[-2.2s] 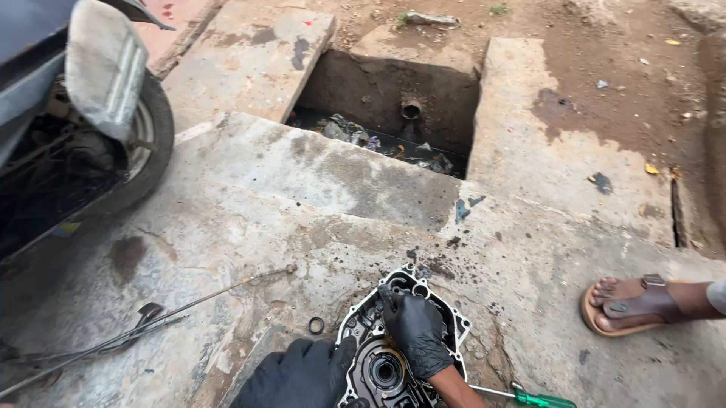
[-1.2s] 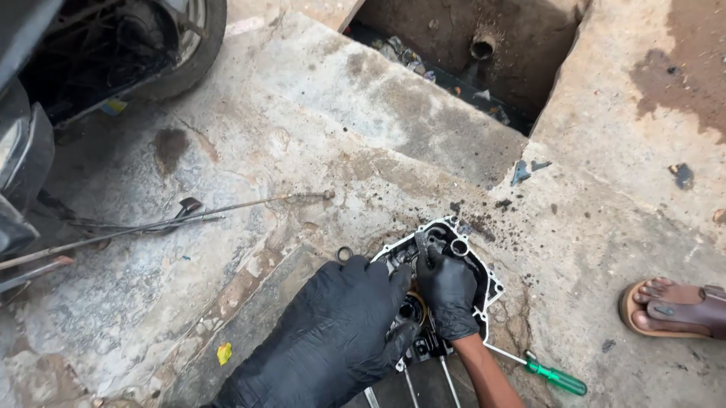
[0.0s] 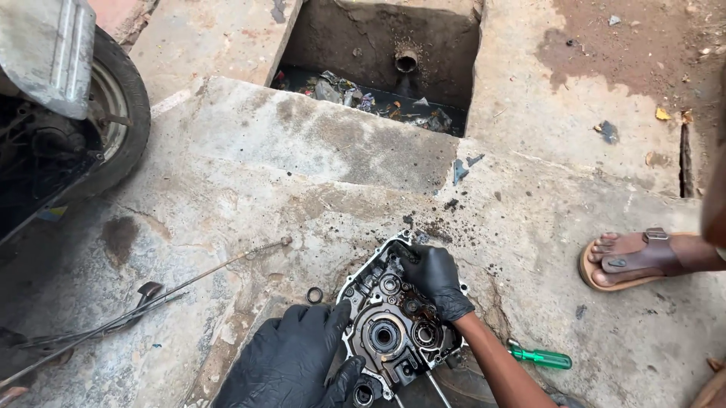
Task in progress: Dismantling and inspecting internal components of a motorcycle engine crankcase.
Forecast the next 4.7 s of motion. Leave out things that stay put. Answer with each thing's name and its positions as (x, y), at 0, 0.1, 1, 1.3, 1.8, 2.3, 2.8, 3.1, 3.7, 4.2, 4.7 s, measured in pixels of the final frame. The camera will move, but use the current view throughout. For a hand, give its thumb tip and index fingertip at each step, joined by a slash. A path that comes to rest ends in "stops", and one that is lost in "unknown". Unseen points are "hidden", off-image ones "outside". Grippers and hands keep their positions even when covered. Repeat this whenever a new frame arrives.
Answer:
flat metal scraper blade: (404, 249) (409, 245) (434, 270) (454, 272) (464, 281) (458, 289) (452, 294) (449, 294) (446, 287) stops
left hand: (355, 368)/(340, 310) (354, 371)/(341, 306) (359, 359)/(345, 313) (366, 360)/(352, 305) (368, 364)/(353, 312) (376, 365)/(363, 314) (395, 380)/(384, 315) (391, 378)/(377, 322) (391, 376)/(384, 311) (393, 374)/(385, 317) (395, 371)/(387, 312)
right hand: (399, 256)/(406, 250) (408, 249)/(412, 244) (446, 273)/(450, 270) (453, 273)/(466, 270) (470, 277)/(474, 275) (465, 298)/(463, 286) (460, 305)/(460, 294) (455, 303)/(456, 294) (451, 297)/(460, 293) (454, 292)/(461, 289) (449, 288)/(458, 285)

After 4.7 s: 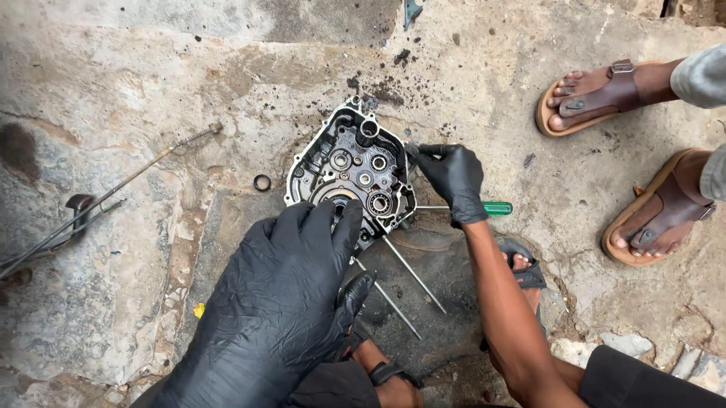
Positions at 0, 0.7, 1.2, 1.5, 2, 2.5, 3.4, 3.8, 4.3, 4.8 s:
flat metal scraper blade: (413, 150) (412, 143) (415, 124) (416, 112) (420, 84) (389, 107) (455, 95) (459, 94) (451, 106) (455, 94)
left hand: (358, 284)/(344, 215) (366, 276)/(342, 225) (362, 274)/(343, 216) (353, 267)/(332, 215) (298, 255)/(282, 235) (414, 241)/(396, 234) (305, 226)/(278, 191) (298, 227)/(272, 190) (299, 226)/(273, 188) (302, 221)/(275, 183)
right hand: (415, 155)/(424, 150) (423, 153)/(418, 140) (385, 158)/(385, 156) (385, 158)/(384, 154) (431, 73)/(440, 69) (396, 96)/(391, 97) (466, 79)/(460, 83) (472, 79)/(463, 85) (458, 97)/(455, 99) (473, 77)/(464, 81)

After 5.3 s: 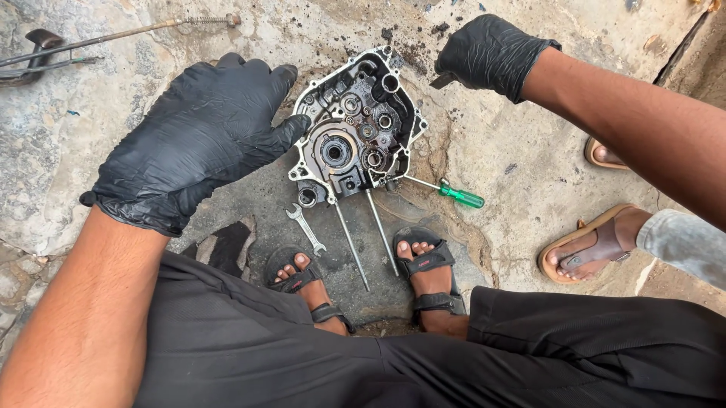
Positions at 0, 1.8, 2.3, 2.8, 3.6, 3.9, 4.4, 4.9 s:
flat metal scraper blade: (442, 80) (447, 82) (426, 82) (429, 75) hidden hidden hidden hidden
right hand: (466, 68)/(454, 70) (458, 67)/(454, 71) (447, 65)/(443, 66) (448, 63)/(431, 62) (371, 114)/(364, 112) (386, 88)/(384, 89) stops

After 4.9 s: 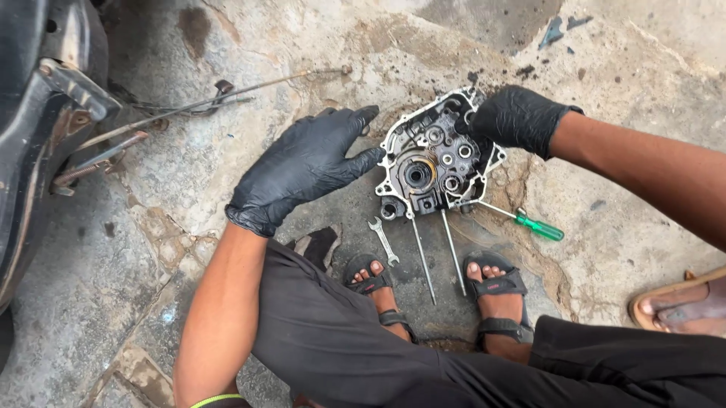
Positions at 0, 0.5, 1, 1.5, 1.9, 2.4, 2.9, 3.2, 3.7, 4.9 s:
left hand: (380, 155)/(372, 109) (379, 159)/(372, 112) (379, 158)/(370, 114) (380, 163)/(373, 122) (383, 164)/(374, 125) (376, 166)/(367, 127) (378, 167)/(366, 135) (378, 167)/(368, 129) (373, 167)/(363, 133) (368, 155)/(355, 121)
right hand: (491, 129)/(488, 132) (497, 123)/(493, 128) (500, 116)/(489, 121) (427, 124)/(423, 123) (429, 117)/(426, 114) (427, 113)/(425, 110) (423, 112)/(421, 108) (432, 107)/(430, 105) (427, 114)/(427, 111) (412, 113)/(415, 117)

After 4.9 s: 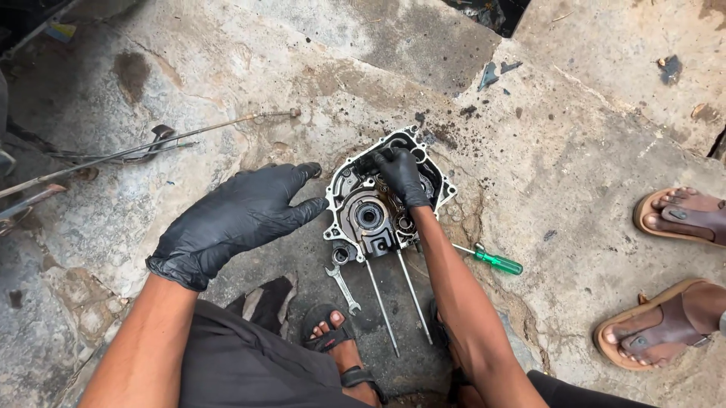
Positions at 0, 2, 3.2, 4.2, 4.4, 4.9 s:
flat metal scraper blade: (368, 164) (380, 142) (403, 157) (402, 158) stops
left hand: (326, 206)/(314, 172) (330, 198)/(304, 176) (350, 211)/(340, 171) (335, 208)/(326, 171) stops
right hand: (374, 157)/(378, 160) (396, 124)/(396, 128) (418, 134)/(416, 141) (415, 144)/(416, 155) (413, 147)/(409, 151) (415, 143)/(413, 149)

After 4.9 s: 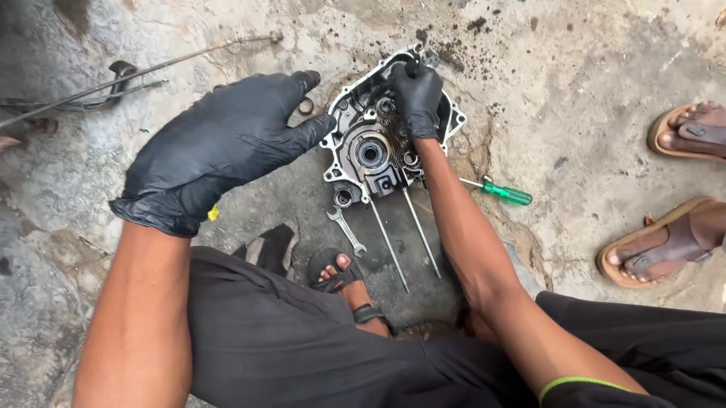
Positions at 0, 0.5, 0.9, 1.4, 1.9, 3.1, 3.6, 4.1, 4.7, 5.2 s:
flat metal scraper blade: (380, 85) (381, 72) (379, 77) (376, 83) (390, 71) (394, 72) (400, 59) (390, 68) (389, 60) (381, 63)
left hand: (326, 126)/(310, 78) (308, 129)/(291, 86) (307, 112)/(275, 99) (309, 136)/(293, 85) (319, 125)/(299, 75) (328, 127)/(305, 79) (314, 130)/(289, 77) (322, 126)/(297, 66) (323, 131)/(297, 76) (320, 132)/(297, 75)
right hand: (398, 61)/(395, 69) (393, 58)/(393, 66) (396, 64)/(399, 72) (390, 67)/(388, 70) (406, 52)/(402, 52) (409, 60)/(413, 67) (414, 48)/(409, 49) (412, 50)/(413, 65) (407, 52)/(405, 60) (400, 51)/(400, 56)

